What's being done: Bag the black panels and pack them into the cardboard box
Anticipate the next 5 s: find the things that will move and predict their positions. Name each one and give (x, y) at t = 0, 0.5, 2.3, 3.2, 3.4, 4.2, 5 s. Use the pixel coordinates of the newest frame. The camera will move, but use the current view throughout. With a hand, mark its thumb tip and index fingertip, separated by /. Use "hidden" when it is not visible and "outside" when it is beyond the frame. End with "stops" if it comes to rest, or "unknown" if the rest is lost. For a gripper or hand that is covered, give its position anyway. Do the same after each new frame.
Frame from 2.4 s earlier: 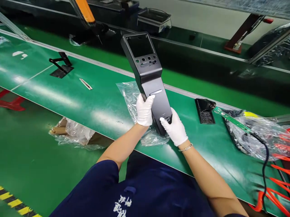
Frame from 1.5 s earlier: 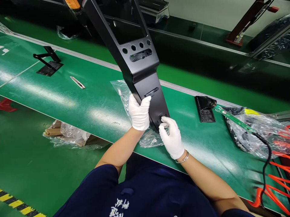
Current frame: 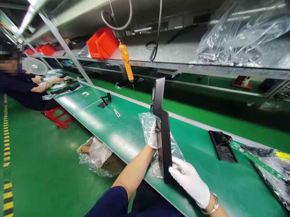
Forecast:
long black plastic panel: (162, 128) (175, 122) (196, 171) (219, 164) (217, 167) (213, 174) (184, 151)
clear plastic bag: (156, 142) (156, 142) (156, 142) (153, 136) (143, 129) (143, 124) (180, 150)
right hand: (168, 167)/(161, 158) (206, 143)/(203, 135) (227, 161)/(253, 174) (276, 207)/outside (276, 205)/outside (261, 197)/(270, 203) (204, 167)/(206, 165)

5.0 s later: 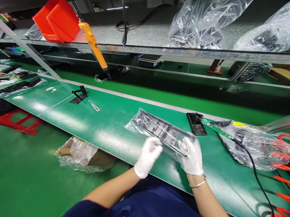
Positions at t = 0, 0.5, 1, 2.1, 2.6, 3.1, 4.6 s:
long black plastic panel: (164, 133) (144, 127) (150, 123) (164, 130) (172, 137) (179, 145) (161, 136)
clear plastic bag: (161, 133) (148, 130) (149, 122) (165, 129) (122, 113) (118, 114) (118, 114)
left hand: (160, 148)/(160, 146) (144, 125)/(141, 123) (152, 126)/(147, 120) (115, 108)/(120, 111) (91, 114)/(91, 110) (131, 116)/(141, 117) (128, 116)/(133, 115)
right hand: (180, 142)/(182, 141) (183, 159)/(180, 158) (162, 156)/(162, 142) (191, 147)/(193, 145) unknown

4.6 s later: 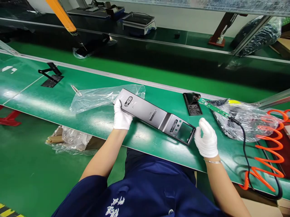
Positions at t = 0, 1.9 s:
long black plastic panel: (156, 118) (185, 116)
left hand: (117, 99)/(123, 97) (132, 96)/(131, 99)
right hand: (198, 128)/(198, 121) (213, 131)/(213, 136)

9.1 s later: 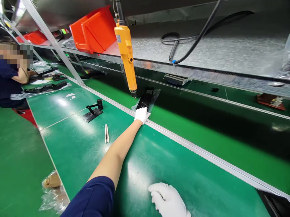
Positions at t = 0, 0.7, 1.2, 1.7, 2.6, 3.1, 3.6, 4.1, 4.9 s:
long black plastic panel: (145, 101) (146, 120) (151, 194) (155, 188) outside outside outside hidden outside
clear plastic bag: (149, 103) (151, 124) (145, 181) (141, 184) outside stops
left hand: (149, 113)/(146, 110) (140, 132)/(135, 137) outside outside unknown
right hand: (152, 199)/(144, 196) (154, 190)/(146, 189) (192, 153)/(188, 143) (176, 140)/(176, 145) unknown

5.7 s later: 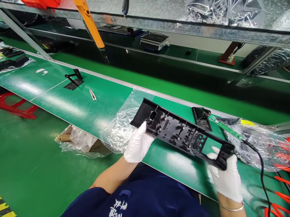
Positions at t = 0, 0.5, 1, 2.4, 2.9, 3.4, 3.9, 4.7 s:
long black plastic panel: (182, 134) (182, 135) (181, 134) (180, 138) (179, 137) (180, 137) (175, 133) (177, 134)
left hand: (145, 120)/(150, 114) (146, 120)/(154, 113) (145, 120)/(151, 114) (136, 119)/(140, 112) (136, 117)/(141, 113) (137, 116)/(143, 112) (134, 117)/(141, 110) (129, 117)/(140, 107)
right hand: (230, 152)/(214, 149) (231, 152)/(213, 146) (230, 152)/(214, 147) (235, 166)/(217, 149) (238, 167)/(217, 149) (233, 162)/(216, 150) (225, 157)/(212, 150) (221, 155)/(210, 148)

